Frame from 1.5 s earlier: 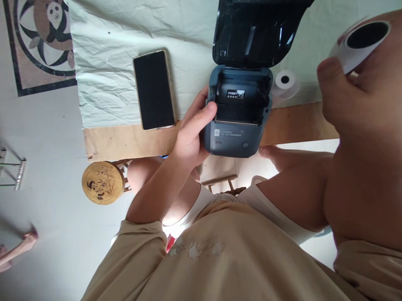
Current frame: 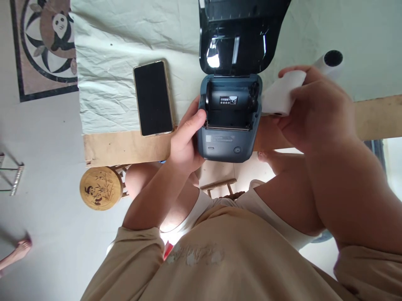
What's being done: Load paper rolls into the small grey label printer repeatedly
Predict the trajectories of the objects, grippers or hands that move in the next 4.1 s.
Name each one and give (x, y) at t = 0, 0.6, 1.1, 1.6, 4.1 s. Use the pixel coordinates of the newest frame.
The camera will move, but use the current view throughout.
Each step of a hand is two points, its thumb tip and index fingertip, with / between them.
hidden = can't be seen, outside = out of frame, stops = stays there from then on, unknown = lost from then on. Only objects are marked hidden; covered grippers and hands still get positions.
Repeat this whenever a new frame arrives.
grey label printer: (230, 117) (231, 118) (233, 119) (235, 125) (239, 122)
thick white paper roll with small core: (283, 93) (275, 96) (287, 94) (259, 109) (242, 122)
left hand: (199, 108)/(222, 103) (204, 107)/(221, 99) (210, 108)/(224, 95) (223, 113)/(232, 98) (233, 152)/(224, 87)
right hand: (281, 100)/(278, 77) (278, 86)/(271, 75) (276, 105)/(281, 73) (258, 125)/(252, 96) (307, 90)/(303, 53)

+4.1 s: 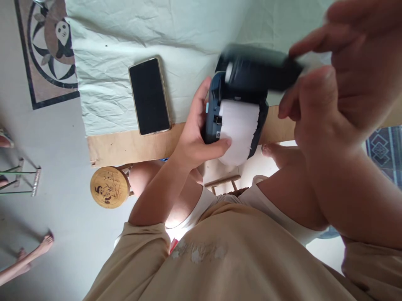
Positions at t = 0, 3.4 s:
thick white paper roll with small core: (239, 115) (343, 59)
left hand: (230, 146)/(218, 78) (205, 99)/(222, 90)

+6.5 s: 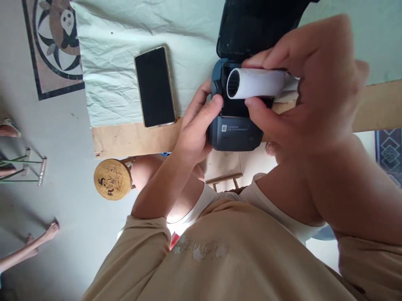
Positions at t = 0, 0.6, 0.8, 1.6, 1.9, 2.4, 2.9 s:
thin white paper roll with wide core: (256, 84) (251, 89) (247, 96) (237, 101) (237, 101) (243, 102) (244, 104)
left hand: (219, 85)/(229, 80) (225, 90)/(236, 82) (227, 92)/(239, 84) (232, 111)/(228, 89) (230, 109)/(227, 87) (234, 121)/(232, 89) (239, 125)/(234, 92)
right hand: (256, 99)/(256, 74) (255, 101)/(257, 82) (256, 102)/(252, 90) (252, 118)/(251, 111) (254, 117)/(250, 112) (263, 120)/(266, 92) (323, 74)/(286, 65)

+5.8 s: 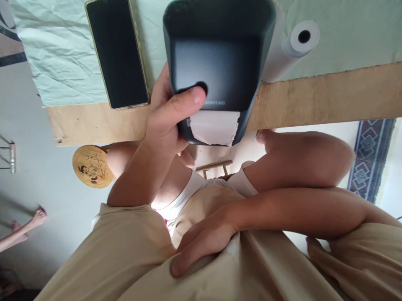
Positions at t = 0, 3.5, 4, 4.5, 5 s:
thin white paper roll with wide core: hidden (218, 54) (234, 73) (297, 47) (371, 16)

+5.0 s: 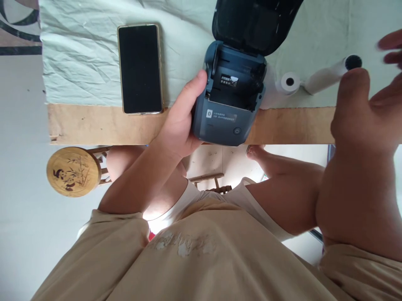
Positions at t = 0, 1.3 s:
thick white paper roll with small core: (281, 89) (292, 68)
left hand: (203, 71)/(237, 78) (193, 67)/(233, 75)
right hand: (329, 87)/(367, 35) (279, 92)/(301, 38)

